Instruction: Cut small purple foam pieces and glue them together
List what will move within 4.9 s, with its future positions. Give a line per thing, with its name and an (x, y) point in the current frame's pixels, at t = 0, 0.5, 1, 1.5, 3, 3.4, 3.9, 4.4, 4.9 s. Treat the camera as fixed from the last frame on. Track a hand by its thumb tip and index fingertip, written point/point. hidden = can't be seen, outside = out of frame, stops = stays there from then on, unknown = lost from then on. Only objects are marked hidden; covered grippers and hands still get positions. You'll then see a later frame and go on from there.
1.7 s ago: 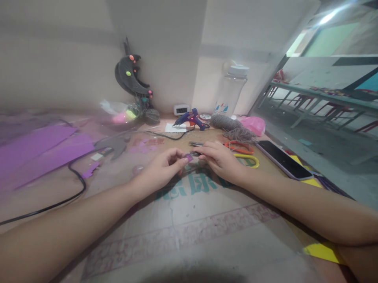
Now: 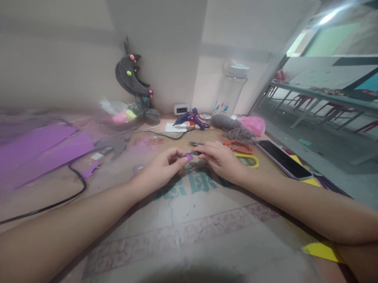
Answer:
small purple foam piece: (189, 157) (189, 157) (189, 157) (189, 157) (191, 163) (190, 164) (190, 166) (191, 166) (192, 164)
pink thread snips: (200, 155) (200, 154) (200, 155) (200, 155) (193, 189) stops
right hand: (198, 155)/(192, 153) (199, 155)/(192, 151) (198, 156)/(192, 152) (198, 156)/(191, 153) (194, 162)/(193, 166) stops

